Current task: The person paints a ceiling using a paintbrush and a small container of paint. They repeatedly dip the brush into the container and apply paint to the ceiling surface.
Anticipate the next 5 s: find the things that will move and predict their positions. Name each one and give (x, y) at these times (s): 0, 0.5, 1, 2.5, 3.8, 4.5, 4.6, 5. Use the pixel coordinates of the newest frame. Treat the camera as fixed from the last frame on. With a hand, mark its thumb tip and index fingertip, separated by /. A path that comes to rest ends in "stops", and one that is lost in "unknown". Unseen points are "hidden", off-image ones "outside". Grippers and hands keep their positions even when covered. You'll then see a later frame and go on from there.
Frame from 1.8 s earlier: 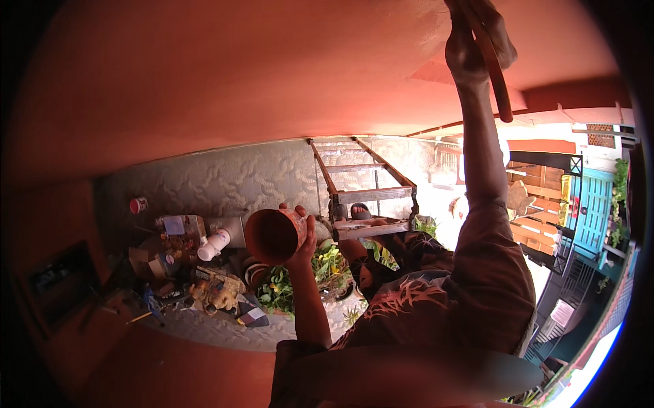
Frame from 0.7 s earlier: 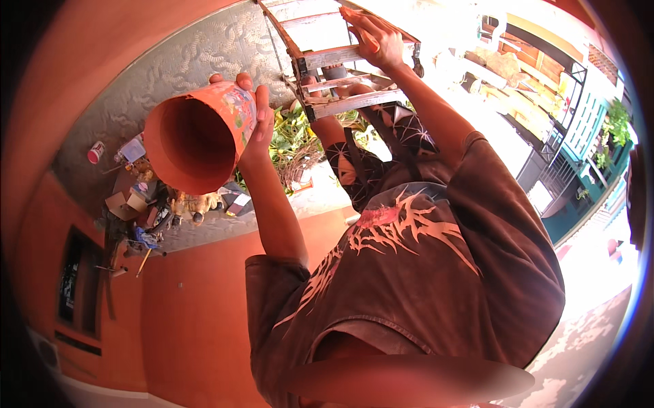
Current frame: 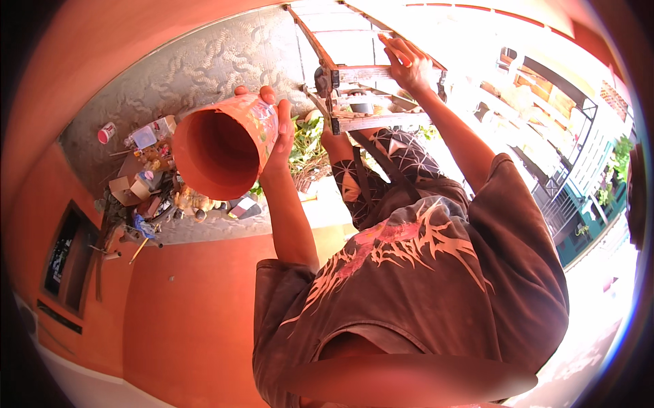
small orange paint container: (227, 146) (227, 116) (258, 100) (359, 60) (398, 93) (380, 112) (382, 115) (384, 106)
wooden paintbrush with orange tip: (399, 51) (401, 48) hidden (403, 7) (474, 167) (416, 165) (413, 164) (415, 153)
left hand: (230, 115)/(241, 88) (227, 96)/(238, 70) (253, 98)/(266, 68) (327, 74)/(369, 56) (345, 106)/(383, 83) (339, 123)/(369, 88) (341, 123)/(376, 99) (346, 122)/(368, 77)
right hand: (388, 49)/(381, 38) (395, 47)/(387, 34) (394, 57)/(392, 47) (397, 8)/(396, 0) (462, 175)/(460, 167) (414, 176)/(407, 164) (413, 172)/(405, 165) (414, 164)/(408, 149)

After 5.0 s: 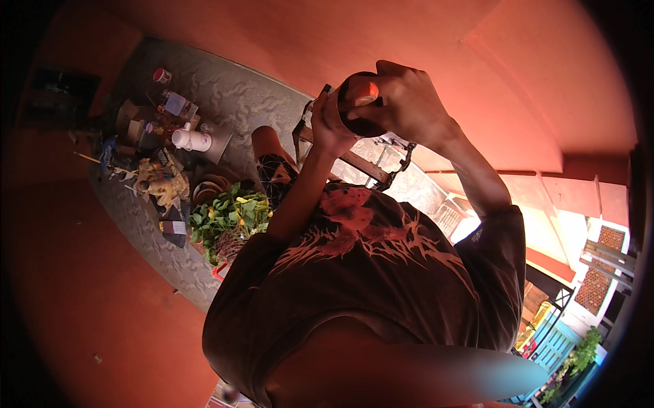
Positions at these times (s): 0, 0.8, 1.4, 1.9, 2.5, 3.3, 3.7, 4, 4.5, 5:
small orange paint container: (355, 106) (359, 87) (366, 84) (363, 95) (383, 106) (378, 92) (386, 93) (383, 84) (361, 84) (356, 90)
wooden paintbrush with orange tip: (360, 99) (394, 93) (412, 64) (414, 79) (427, 76) (422, 64) (421, 63) (419, 51) outside hidden
left hand: (320, 88)/(355, 77) (316, 83)/(354, 78) (323, 80)/(358, 76) (324, 82)/(356, 78) (343, 94)/(368, 91) (337, 82)/(367, 81) (349, 79)/(377, 80) (347, 75)/(377, 74) (324, 79)/(350, 74) (319, 87)/(340, 82)
right hand: (355, 114)/(355, 90) (376, 92)/(359, 75) (385, 74)/(384, 62) (409, 98)/(402, 90) (428, 99)/(428, 90) (453, 60)/(447, 57) (443, 62)/(433, 55) (443, 58)/(439, 53) outside unknown

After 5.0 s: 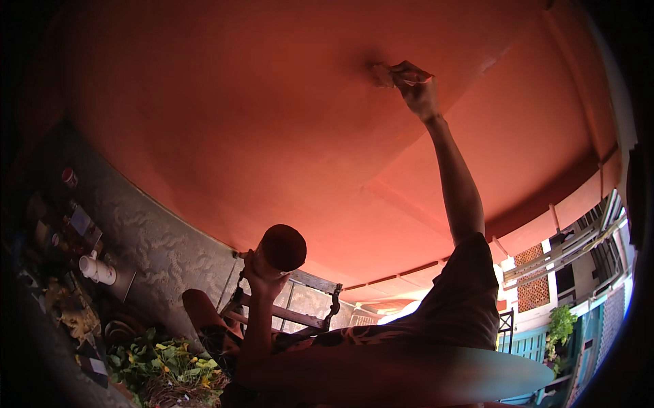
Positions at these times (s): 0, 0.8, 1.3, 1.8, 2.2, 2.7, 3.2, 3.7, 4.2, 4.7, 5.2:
small orange paint container: (280, 251) (284, 254) (285, 256) (284, 255) (284, 258) (282, 259) (272, 258) (275, 257) (271, 258) (278, 259) (279, 267)
wooden paintbrush with orange tip: (396, 75) (352, 98) (366, 71) (440, 20) (362, 113) (406, 55) (310, 157) (333, 118) (363, 70) (423, 29) (354, 139)
left hand: (247, 251)/(263, 243) (282, 264)/(268, 247) (253, 254)/(271, 247) (252, 254)/(273, 246) (251, 253)/(269, 245) (249, 257)/(270, 248) (240, 254)/(260, 246) (245, 256)/(264, 248) (241, 258)/(263, 249) (247, 256)/(264, 247) (252, 266)/(273, 253)
right hand: (393, 73)/(390, 70) (349, 102)/(348, 100) (356, 80)/(352, 74) (440, 14)/(441, 15) (355, 125)/(351, 121) (399, 58)/(398, 59) (315, 162)/(310, 161) outside (357, 78)/(361, 78) (417, 37)/(415, 30) (350, 142)/(348, 138)

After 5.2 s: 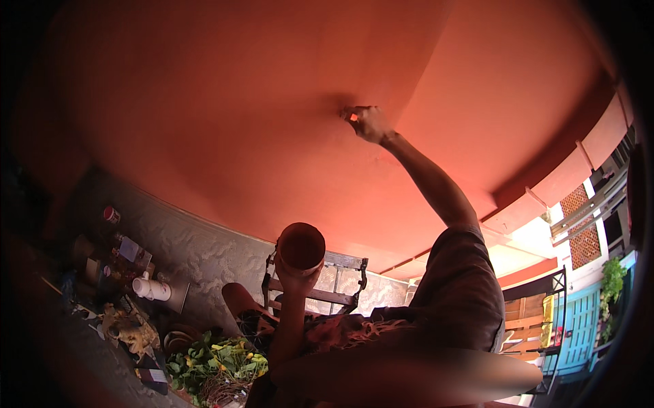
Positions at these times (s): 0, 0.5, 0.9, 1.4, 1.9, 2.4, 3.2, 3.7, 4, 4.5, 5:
small orange paint container: (300, 249) (301, 250) (296, 251) (296, 250) (299, 250) (305, 249) (300, 251) (299, 255) (300, 254) (297, 261) (295, 262)
wooden paintbrush with orange tip: (350, 114) (370, 134) (396, 110) (364, 174) (417, 108) (381, 147) (367, 105) (361, 120) (354, 93) (370, 120) (402, 44)
left hand: (275, 252)/(294, 237) (281, 255)/(297, 238) (273, 252)/(304, 236) (277, 253)/(302, 236) (281, 251)/(308, 237) (287, 250)/(316, 238) (281, 253)/(312, 240) (279, 259)/(309, 243) (284, 259)/(310, 243) (278, 269)/(302, 249) (291, 275)/(296, 250)
right hand: (347, 118)/(344, 115) (368, 147)/(363, 143) (395, 109)/(394, 106) (365, 186)/(362, 183) (412, 118)/(410, 109) (385, 151)/(380, 149) (368, 111)/(367, 109) (358, 134)/(355, 130) (357, 99)/(355, 95) (368, 133)/(363, 129) (395, 47)/(394, 43)

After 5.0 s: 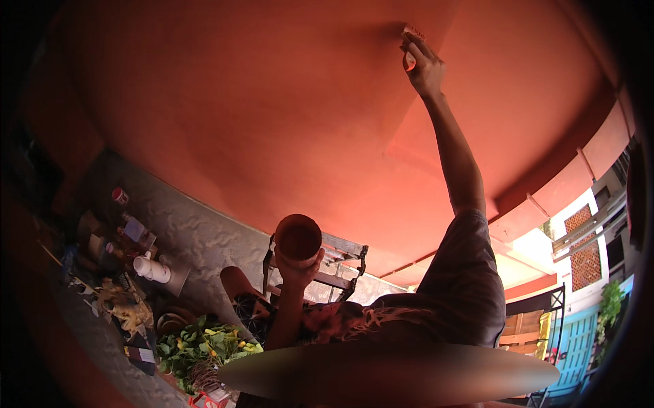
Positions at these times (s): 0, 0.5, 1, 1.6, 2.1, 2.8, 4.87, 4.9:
small orange paint container: (298, 241) (295, 235) (300, 236) (306, 232) (310, 230) (330, 233) (320, 253) (321, 252)
wooden paintbrush with orange tip: (411, 47) (363, 63) (350, 97) (343, 24) (327, 175) (405, 205) (332, 245) (333, 244)
left hand: (293, 252)/(301, 230) (275, 236)/(300, 223) (280, 242)/(300, 226) (278, 231)/(309, 222) (282, 229)/(313, 223) (308, 227)/(338, 228) (290, 243)/(320, 236) (291, 243)/(320, 236)
right hand: (405, 49)/(404, 46) (356, 68)/(359, 69) (350, 108)/(341, 104) (342, 30)/(335, 24) (321, 173)/(324, 173) (424, 205)/(417, 203) (326, 261)/(331, 247) (326, 260)/(333, 246)

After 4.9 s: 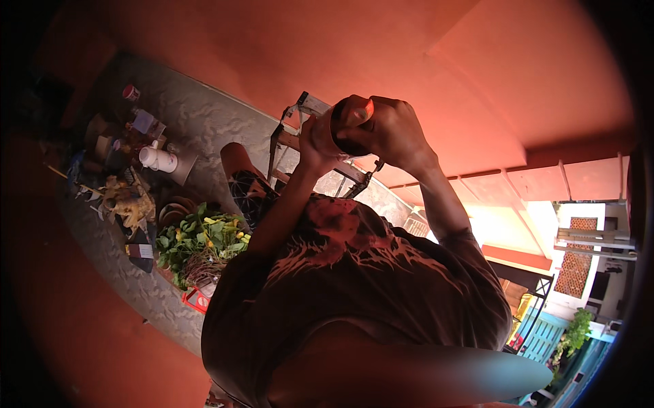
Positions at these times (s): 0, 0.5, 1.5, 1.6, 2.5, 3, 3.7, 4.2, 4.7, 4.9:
small orange paint container: (338, 130) (348, 121) (348, 110) (349, 110) (346, 123) (359, 126) (366, 96) (337, 95) (327, 111) (321, 112)
wooden paintbrush with orange tip: (357, 114) (382, 98) (388, 102) (395, 96) (399, 107) (426, 108) (468, 73) (428, 62) (444, 41) (469, 36)
left hand: (305, 114)/(340, 111) (305, 108)/(345, 104) (312, 104)/(339, 102) (313, 104)/(339, 102) (312, 107)/(335, 107) (325, 104)/(349, 107) (342, 83)/(376, 91) (317, 87)/(348, 86) (302, 103)/(328, 96) (301, 105)/(325, 97)
right hand: (345, 132)/(356, 117) (371, 107)/(374, 100) (372, 103)/(364, 85) (374, 100)/(368, 83) (399, 122)/(391, 115) (423, 124)/(417, 117) (486, 91)/(484, 87) (426, 66)/(427, 57) (446, 51)/(438, 36) (463, 40)/(460, 29)

